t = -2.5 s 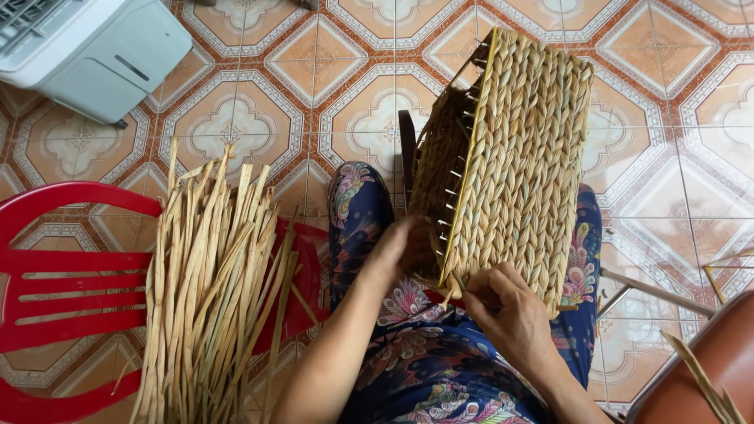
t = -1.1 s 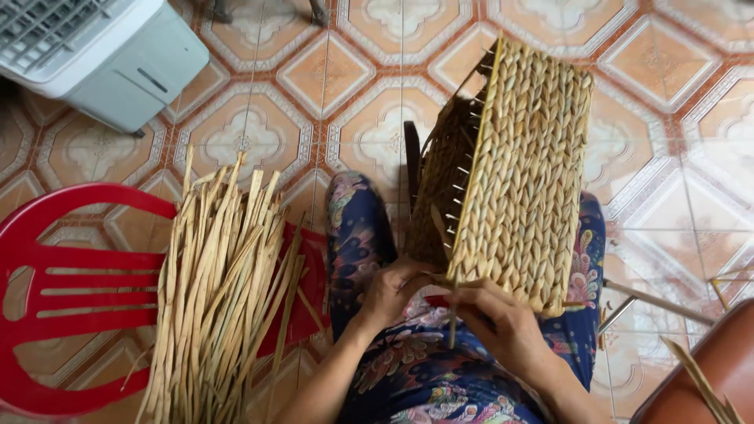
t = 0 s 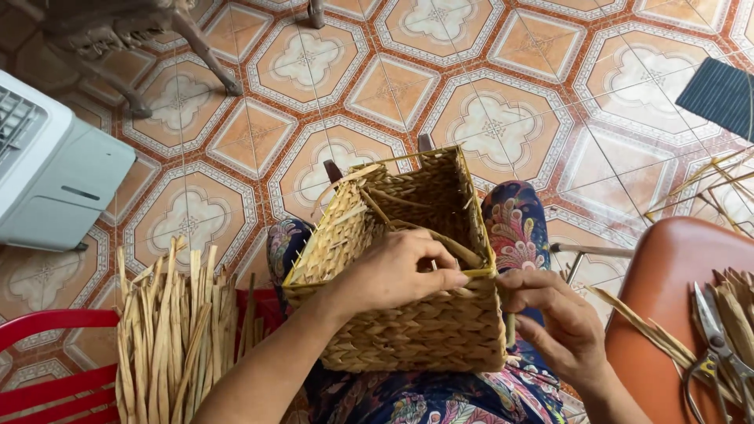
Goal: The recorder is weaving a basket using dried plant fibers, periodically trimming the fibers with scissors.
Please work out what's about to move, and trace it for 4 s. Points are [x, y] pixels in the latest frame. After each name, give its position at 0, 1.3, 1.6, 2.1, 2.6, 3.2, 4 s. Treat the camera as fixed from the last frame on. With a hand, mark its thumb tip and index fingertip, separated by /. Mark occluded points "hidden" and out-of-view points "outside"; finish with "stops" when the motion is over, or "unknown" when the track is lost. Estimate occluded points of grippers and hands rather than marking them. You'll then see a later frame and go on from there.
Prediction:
thick dried fiber piece: [454, 246] [448, 239] [466, 255] [472, 265] [466, 261] [457, 255] hidden
left hand: [459, 287]/[450, 276] [460, 282]/[470, 281] [452, 277]/[473, 283] [454, 288]/[467, 292] [455, 289]/[472, 284] [440, 274]/[440, 279] [440, 274]/[443, 280]
right hand: [514, 321]/[511, 307] [493, 313]/[487, 289] [493, 309]/[497, 288] [483, 304]/[486, 292] [499, 326]/[476, 291] [488, 304]/[483, 255] [486, 292]/[457, 255]

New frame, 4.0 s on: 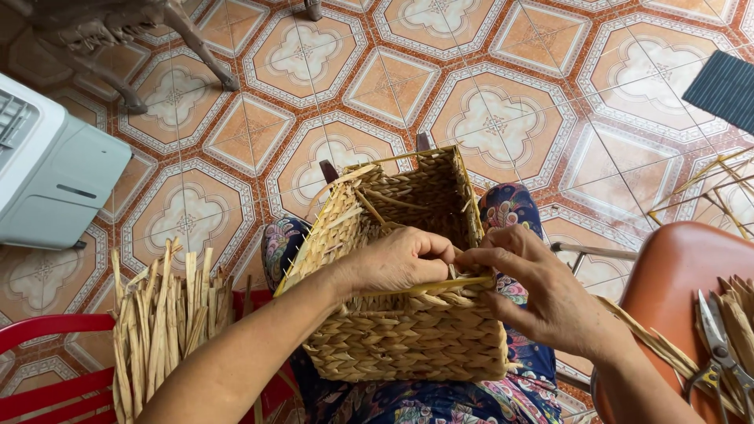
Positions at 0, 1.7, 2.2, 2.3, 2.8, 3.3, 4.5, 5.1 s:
woven rectangular basket: [398, 264] [342, 230] [379, 217] [384, 217] [382, 198] [378, 196] [378, 223] [395, 232]
metal scissors: [720, 353] hidden hidden hidden [443, 314] [368, 308] [527, 293] [490, 288]
left hand: [445, 276]/[448, 282] [240, 206]/[251, 206] [258, 218]/[275, 241] [263, 221]/[277, 247] [261, 210]/[276, 234] [257, 213]/[275, 236] [418, 300]/[406, 307] [345, 231]/[323, 201]

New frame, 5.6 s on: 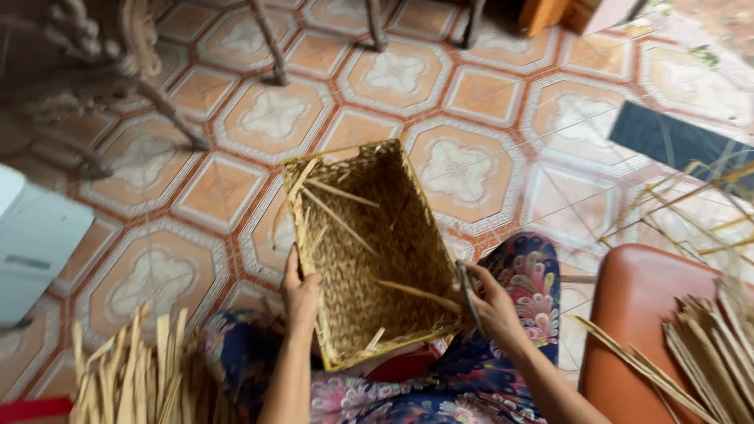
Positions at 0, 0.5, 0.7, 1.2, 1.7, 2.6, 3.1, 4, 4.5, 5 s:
woven rectangular basket: [372, 253] [369, 238] [369, 238] [369, 238] [369, 238] [369, 245] [371, 247] [376, 248] stops
metal scissors: [469, 294] [536, 302] [521, 324] [495, 308] [492, 316] [525, 327] [514, 325] [501, 320] [524, 317] [515, 307]
thick dried fiber piece: [421, 293] [421, 293] [434, 286] [442, 296] [431, 286] [446, 296] [438, 288] [451, 298] [269, 269] [117, 348]
left hand: [316, 275]/[299, 241] [352, 278]/[344, 258] [432, 296]/[431, 276] [439, 299]/[433, 299] [430, 289]/[426, 296] [463, 316]/[455, 324] [452, 310]/[449, 313] [459, 318]/[450, 318] [297, 278]/[304, 279] [140, 353]/[110, 363]
right hand: [453, 288]/[459, 267] [532, 315]/[524, 290] [534, 359]/[526, 315] [523, 337]/[495, 298] [522, 332]/[504, 308] [549, 359]/[528, 316] [538, 358]/[522, 312] [523, 350]/[503, 314] [540, 343]/[522, 306] [517, 329]/[513, 301]

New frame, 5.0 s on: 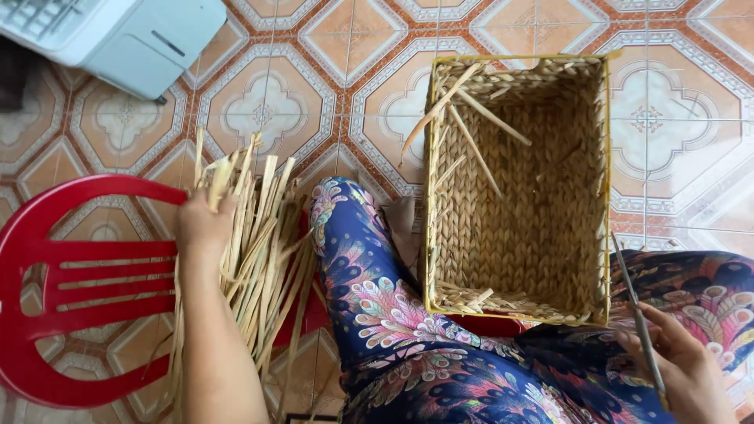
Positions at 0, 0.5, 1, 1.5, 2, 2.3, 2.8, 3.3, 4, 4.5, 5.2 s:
woven rectangular basket: [518, 191] [517, 183] [517, 181] [505, 128] [513, 143] [509, 154] [511, 160] [508, 164] [491, 169] [504, 170] [502, 172]
metal scissors: [639, 318] [624, 269] [602, 259] [589, 228] [578, 290] [540, 292] [526, 283] [517, 278] [514, 278] [511, 279] [520, 299]
left hand: [237, 192]/[210, 188] [447, 161]/[414, 125] [430, 166]/[418, 130] [422, 156]/[404, 123] [436, 159]/[424, 125] [437, 160]/[426, 126] [441, 161]/[429, 126] [508, 213]/[527, 196] [479, 244]/[477, 246] [486, 222]/[485, 218] [467, 259]/[463, 258]
right hand: [628, 343]/[638, 310] [612, 301]/[639, 274] [595, 291]/[618, 260] [586, 256]/[601, 227] [582, 324]/[597, 294] [541, 326]/[553, 291] [527, 306]/[535, 278] [517, 299]/[522, 273] [512, 297]/[518, 271] [513, 302]/[514, 275] [517, 332]/[516, 288]

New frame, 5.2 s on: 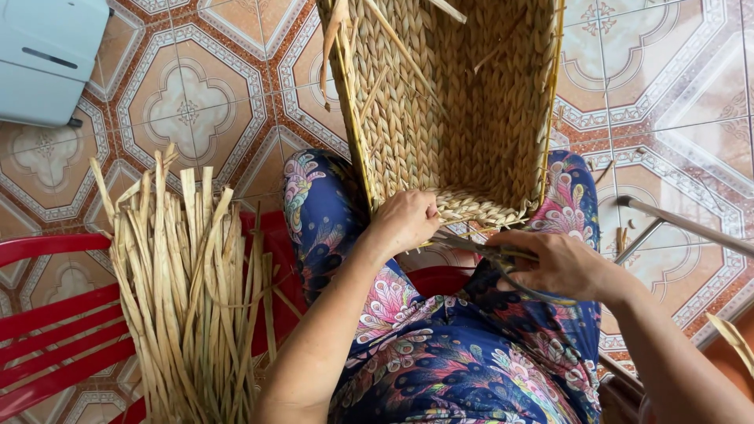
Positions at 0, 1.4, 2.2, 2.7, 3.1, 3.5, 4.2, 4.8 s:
woven rectangular basket: [445, 115] [443, 125] [439, 124] [440, 122] [433, 120] [433, 123] [454, 128] [448, 112]
metal scissors: [492, 252] [496, 243] [502, 216] [495, 221] [483, 246] [475, 250] [476, 257] [486, 245]
left hand: [432, 221]/[428, 220] [401, 219]/[409, 213] [407, 220]/[413, 212] [406, 231]/[405, 219] [412, 229]/[414, 220] [409, 225]/[413, 217] [363, 115]/[299, 51] [358, 139]/[326, 100]
right hand: [495, 289]/[488, 240] [506, 275]/[493, 230] [504, 249]/[512, 207] [491, 244]/[503, 212] [494, 273]/[482, 227] [489, 279]/[469, 232] [483, 280]/[475, 244] [496, 267]/[491, 238]

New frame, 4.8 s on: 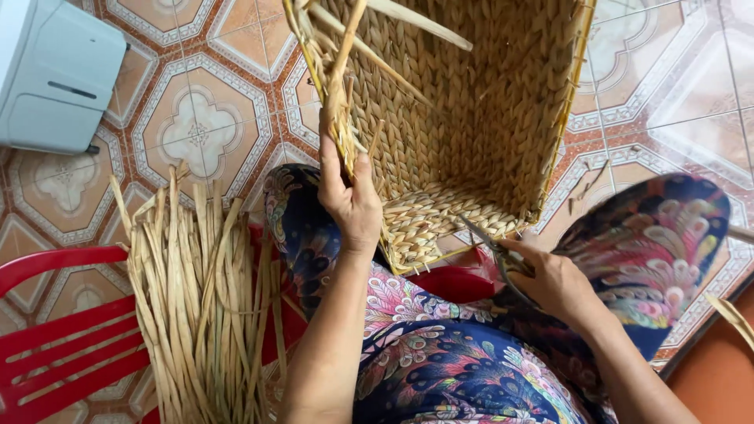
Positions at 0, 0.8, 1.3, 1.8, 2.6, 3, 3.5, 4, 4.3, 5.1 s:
woven rectangular basket: [445, 124] [411, 119] [428, 119] [427, 127] [413, 176] [422, 179] [408, 158] [441, 141] [457, 143] [407, 156]
metal scissors: [500, 250] [531, 228] [530, 221] [542, 193] [524, 164] [544, 181] [519, 148] [546, 157] [533, 217] [510, 213]
left hand: [360, 155]/[325, 120] [356, 192]/[300, 171] [314, 168]/[194, 118] [260, 124]/[243, 93] [261, 259]/[244, 243] [260, 290]/[244, 263] [335, 320]/[315, 295] [428, 343]/[413, 303] [420, 328]/[404, 292] [362, 346]/[363, 323]
right hand: [510, 272]/[504, 242] [535, 252]/[537, 220] [531, 247]/[538, 215] [535, 220]/[542, 186] [526, 188]/[523, 157] [538, 192]/[542, 157] [510, 170]/[521, 139] [548, 183]/[561, 151] [545, 244]/[538, 210] [533, 236]/[513, 199]

